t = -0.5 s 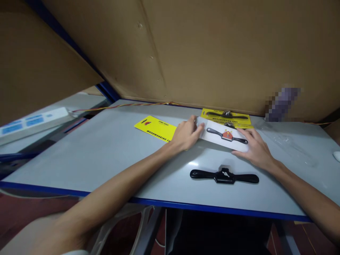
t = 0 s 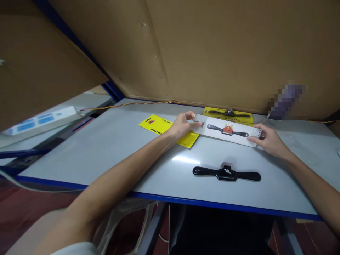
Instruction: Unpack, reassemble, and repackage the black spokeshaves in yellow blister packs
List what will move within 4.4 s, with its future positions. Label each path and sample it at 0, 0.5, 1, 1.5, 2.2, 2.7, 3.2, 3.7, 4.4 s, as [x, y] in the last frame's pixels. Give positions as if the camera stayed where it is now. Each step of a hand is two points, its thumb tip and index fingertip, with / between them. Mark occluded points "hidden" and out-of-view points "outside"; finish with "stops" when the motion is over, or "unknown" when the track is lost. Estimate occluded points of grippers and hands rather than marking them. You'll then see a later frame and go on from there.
black spokeshave: [227, 174] [227, 174] [227, 174] [227, 174] [224, 171] [225, 159] [231, 151] [242, 155] [240, 154]
yellow backing card: [168, 130] [168, 130] [167, 130] [157, 127] [164, 132] [164, 130] [164, 129] [174, 133] [194, 151]
yellow backing card: [227, 131] [226, 132] [226, 140] stops
clear plastic blister: [296, 145] [296, 145] [296, 145] [264, 156] [218, 172] [222, 162] [229, 153] [240, 154] [241, 157]
clear plastic blister: [232, 133] [228, 130] [227, 138] stops
left hand: [207, 124]/[194, 121] [190, 117]/[186, 116] [191, 123]/[185, 127] [178, 110]/[174, 118] [189, 116]/[186, 122] [191, 116]/[184, 124] [191, 119]/[182, 124] [198, 130]/[189, 129] [220, 161]/[224, 153]
right hand: [248, 137]/[248, 130] [254, 136]/[245, 131] [256, 133]/[255, 132] unknown

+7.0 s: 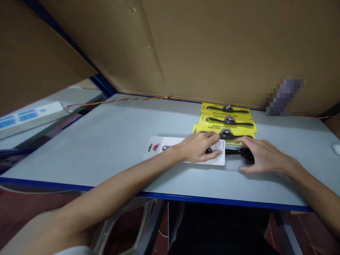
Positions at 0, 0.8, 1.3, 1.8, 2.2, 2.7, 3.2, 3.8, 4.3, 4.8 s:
black spokeshave: [245, 153] [244, 156] hidden hidden hidden hidden hidden [227, 151] stops
yellow backing card: [186, 150] [201, 157] [206, 154] [212, 156] [206, 154] [209, 148] [216, 148] [225, 153] stops
clear plastic blister: [243, 156] [245, 161] [249, 160] [254, 160] [249, 157] hidden hidden [226, 152] stops
left hand: [220, 150]/[213, 146] [237, 149]/[241, 140] [272, 151]/[277, 142] [223, 123]/[214, 129] [187, 140]/[175, 141] [195, 135]/[190, 132] [190, 122]/[190, 128] [201, 135]/[196, 138] [200, 135]/[197, 138] [221, 159]/[218, 152]
right hand: [239, 166]/[235, 143] [251, 173]/[246, 148] [243, 174]/[239, 160] [242, 158]/[249, 157] [241, 154]/[247, 153] [245, 149]/[246, 149] [242, 154]/[239, 148] [248, 161]/[241, 149] [254, 143]/[261, 145] [245, 151]/[251, 153]

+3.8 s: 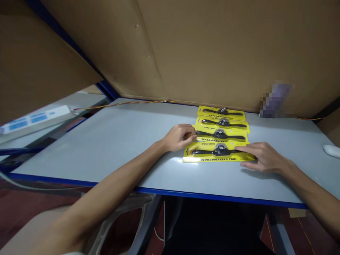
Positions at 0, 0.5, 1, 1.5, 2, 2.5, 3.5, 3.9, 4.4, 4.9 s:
black spokeshave: [220, 151] [221, 152] [221, 151] [224, 154] [229, 157] [231, 150] [223, 153] stops
yellow backing card: [219, 153] [218, 153] [219, 153] [221, 156] [227, 160] [225, 148] [176, 131] [160, 125] stops
clear plastic blister: [220, 152] [220, 152] [221, 152] [223, 154] [229, 158] [229, 149] [258, 121] [275, 134] [279, 138] [279, 138]
left hand: [196, 135]/[192, 139] [196, 136]/[193, 138] [215, 158]/[213, 152] [212, 164]/[213, 151] [212, 155]/[222, 154] [203, 137]/[212, 128] unknown
right hand: [241, 160]/[235, 149] [246, 143]/[252, 144] [238, 151]/[244, 153] [237, 155]/[243, 153] [228, 166]/[225, 144] [228, 158]/[231, 136] [260, 132]/[264, 120] [265, 134]/[265, 126] [229, 158]/[224, 150] [238, 149]/[232, 143]

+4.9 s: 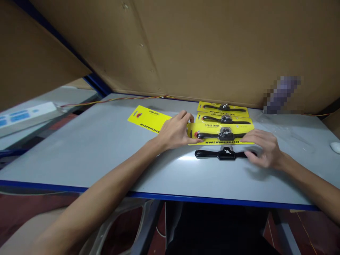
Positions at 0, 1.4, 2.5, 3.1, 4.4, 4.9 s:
black spokeshave: [226, 135] [228, 131] [226, 137] [227, 137] [226, 147] [226, 147]
yellow backing card: [223, 132] [219, 130] [160, 121] stops
yellow backing card: [224, 119] [224, 119] [224, 119] [224, 119] [217, 116] [205, 115]
clear plastic blister: [225, 133] [227, 131] [280, 131] [292, 136] stops
left hand: [202, 140]/[192, 124] [198, 119]/[201, 123] [185, 132]/[186, 116] [186, 131]/[186, 116] [191, 99]/[208, 111] [185, 98]/[187, 106]
right hand: [243, 149]/[237, 142] [226, 138]/[221, 125] [281, 135]/[283, 129] [229, 135]/[224, 131] [224, 126]/[222, 113] [224, 128]/[223, 116]

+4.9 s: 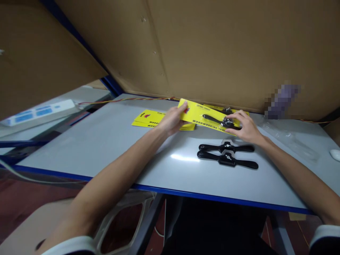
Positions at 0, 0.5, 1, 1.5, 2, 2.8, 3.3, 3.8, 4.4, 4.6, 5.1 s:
black spokeshave: [228, 123] [232, 132] stops
black spokeshave: [227, 111] [227, 111] [227, 111] [226, 111] [227, 113] [228, 111] [228, 114] [228, 123] stops
yellow backing card: [208, 117] [166, 112] [165, 116] [165, 119] stops
yellow backing card: [225, 111] [225, 111] [225, 111] [223, 112] [224, 113] [221, 109] [183, 105] [165, 118] stops
clear plastic blister: [228, 123] [245, 115] [286, 135] stops
clear plastic blister: [227, 110] [227, 110] [227, 110] [226, 110] [226, 112] [227, 110] [227, 113] [264, 113] [280, 132] [281, 131] [285, 134]
left hand: [190, 101]/[191, 108] [144, 100]/[141, 98] [175, 111]/[173, 106] [179, 114]/[180, 112] [194, 105]/[195, 102] [203, 98]/[209, 100] [159, 89]/[167, 93] [141, 103]/[137, 107] [185, 117]/[183, 114] [184, 117]/[181, 115] [184, 114]/[184, 112]
right hand: [225, 130]/[225, 119] [250, 123]/[249, 113] [282, 139]/[286, 134] [225, 118]/[224, 108] [227, 116]/[228, 110] [227, 118]/[226, 108] [227, 120]/[225, 111] [263, 119]/[263, 109] [281, 138]/[284, 131] [279, 134]/[279, 123] [241, 149]/[238, 152]

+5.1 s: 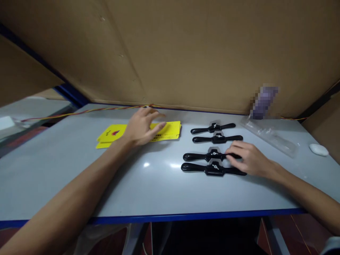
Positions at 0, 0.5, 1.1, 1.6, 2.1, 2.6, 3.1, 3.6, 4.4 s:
black spokeshave: [214, 169] [212, 168] [216, 152] [218, 154] [217, 154] [216, 154] [215, 156] stops
black spokeshave: [214, 156] [215, 156] [217, 144] stops
left hand: [165, 122]/[165, 120] [209, 173]/[206, 166] [212, 155]/[206, 151] [207, 154]/[204, 151] [206, 155]/[203, 153] stops
right hand: [229, 155]/[227, 158] [211, 168]/[214, 165] [226, 151]/[220, 154] [224, 151]/[215, 156] [225, 144]/[220, 141] [218, 158]/[220, 153] [218, 153]/[216, 152] [217, 163]/[214, 161] [217, 159]/[211, 155]

